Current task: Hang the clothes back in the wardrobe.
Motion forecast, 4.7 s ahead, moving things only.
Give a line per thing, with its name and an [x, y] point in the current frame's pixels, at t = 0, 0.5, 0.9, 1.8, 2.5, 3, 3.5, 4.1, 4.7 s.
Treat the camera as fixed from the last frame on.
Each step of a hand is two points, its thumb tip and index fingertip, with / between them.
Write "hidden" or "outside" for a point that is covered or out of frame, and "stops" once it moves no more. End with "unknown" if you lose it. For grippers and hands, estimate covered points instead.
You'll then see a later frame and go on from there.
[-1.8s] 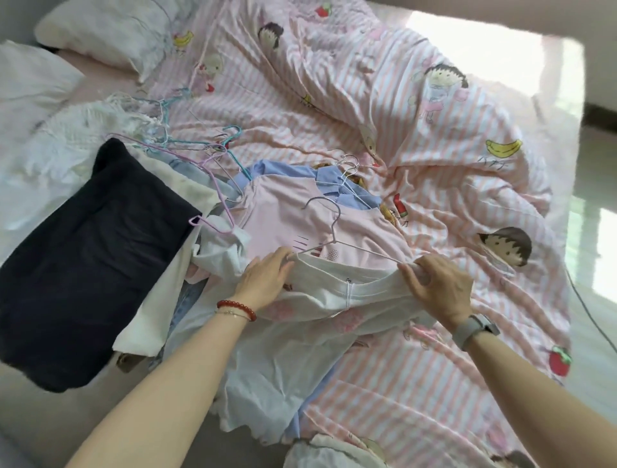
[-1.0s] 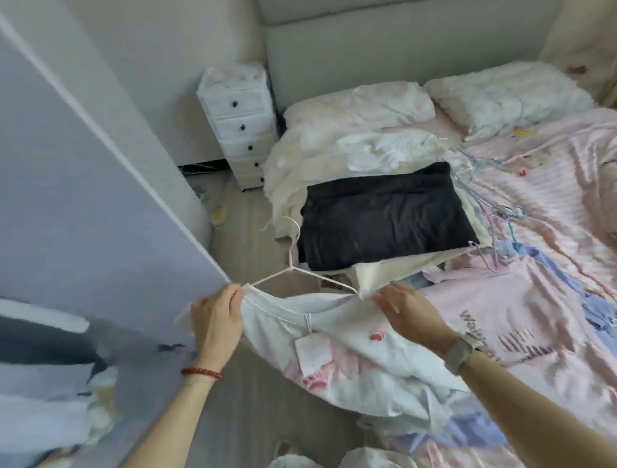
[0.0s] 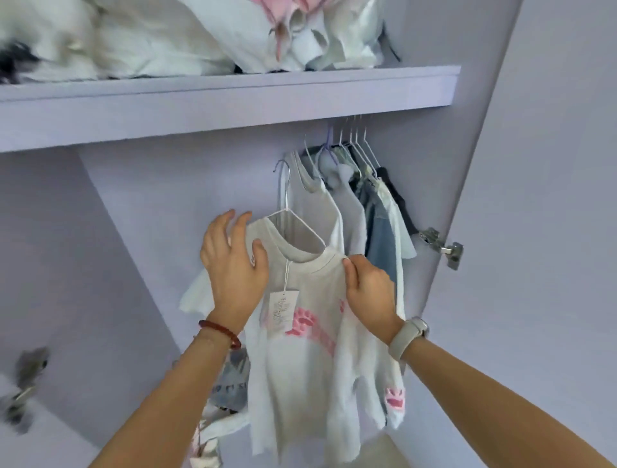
white T-shirt with pink paw prints on hanger: [304, 343] [302, 255] [310, 268] [322, 278] stops
left hand: [254, 239]/[247, 213] [258, 162]/[246, 115] [255, 169]/[246, 115] outside/[488, 441] unknown
right hand: [346, 257]/[346, 267] [322, 178]/[322, 185] [307, 197]/[308, 200] outside unknown

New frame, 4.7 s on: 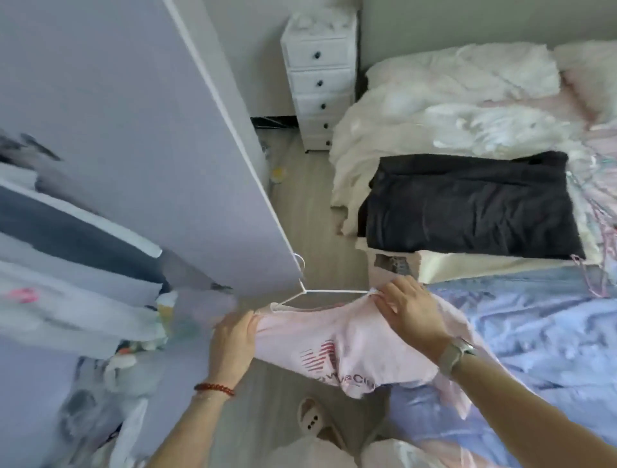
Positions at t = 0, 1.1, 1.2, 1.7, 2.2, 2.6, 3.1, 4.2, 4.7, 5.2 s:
pink lettered T-shirt on hanger: [342, 352] outside outside outside outside outside stops
blue button-up shirt on hanger: [535, 357] [535, 357] [535, 357] [535, 357] [535, 357] [535, 357] [535, 357] [489, 375] [479, 369] [467, 379]
left hand: [253, 315]/[254, 328] outside outside unknown
right hand: [376, 292]/[382, 297] outside outside outside outside outside [242, 269]/[252, 254] outside outside outside

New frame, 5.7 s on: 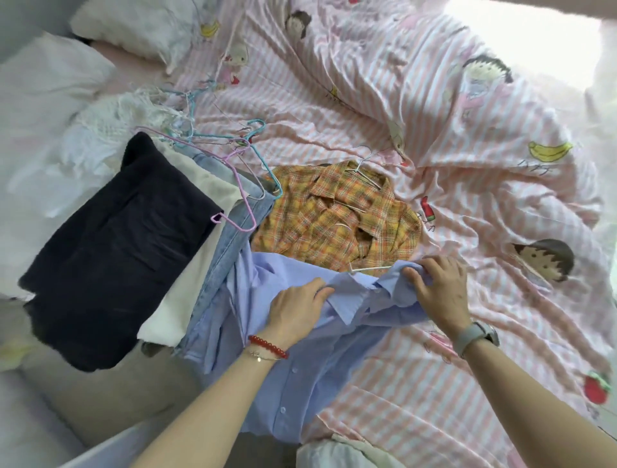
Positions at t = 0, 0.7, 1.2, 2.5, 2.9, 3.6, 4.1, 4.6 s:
blue button-up shirt on hanger: [308, 333] outside outside hidden hidden hidden hidden hidden
left hand: [326, 283]/[318, 290] outside outside unknown
right hand: [409, 266]/[415, 273] outside outside unknown

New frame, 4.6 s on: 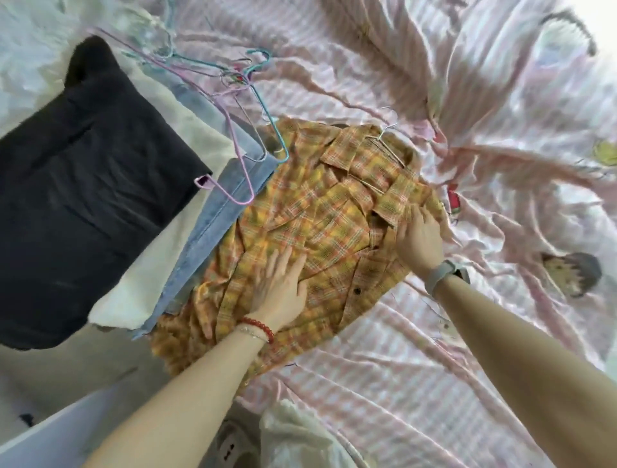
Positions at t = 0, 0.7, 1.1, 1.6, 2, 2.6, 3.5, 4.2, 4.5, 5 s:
orange plaid shirt on hanger: [313, 246] [327, 247] [335, 284] [294, 324] outside outside hidden hidden hidden hidden
left hand: [303, 276]/[303, 247] [315, 247]/[313, 238] [367, 211]/[364, 204] [233, 324]/[218, 354] outside unknown
right hand: [407, 222]/[411, 212] [420, 198]/[421, 213] [457, 266]/[449, 281] [347, 264]/[352, 259] outside unknown

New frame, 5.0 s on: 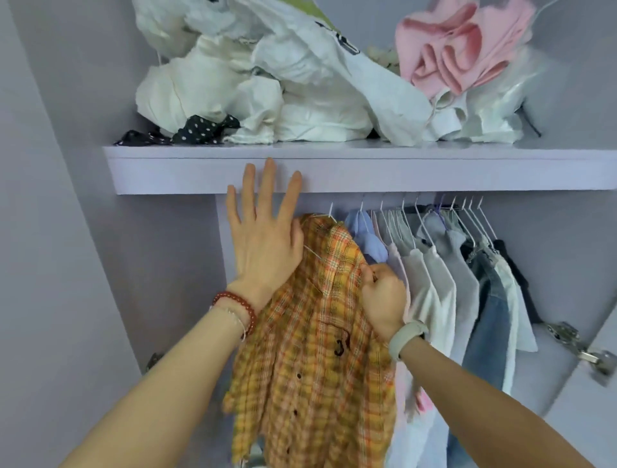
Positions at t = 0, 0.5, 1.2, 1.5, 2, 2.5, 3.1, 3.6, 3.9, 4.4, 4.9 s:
orange plaid shirt on hanger: [323, 352] [320, 322] [344, 340] stops
left hand: [292, 217]/[291, 173] [296, 216]/[292, 166] [415, 393]/[413, 365] outside unknown
right hand: [367, 264]/[367, 272] [359, 252]/[360, 258] [502, 448]/[502, 427] outside unknown

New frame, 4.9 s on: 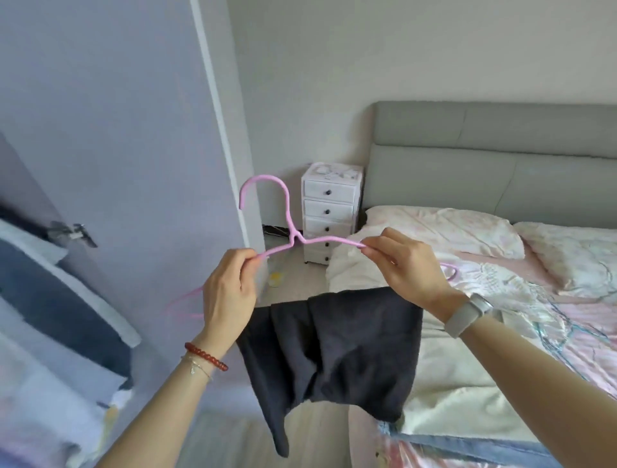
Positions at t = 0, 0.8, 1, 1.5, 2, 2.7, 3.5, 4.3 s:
black shorts on pink hanger: [333, 352] outside outside outside outside outside hidden hidden
cream shorts on hanger: [468, 386] [468, 386] [468, 386] [468, 386] [468, 386] [468, 386] [468, 386] [465, 368]
left hand: [254, 257]/[256, 261] outside outside unknown
right hand: [364, 244]/[360, 242] outside outside outside outside outside [250, 370]/[254, 359] [581, 418]/[587, 427]

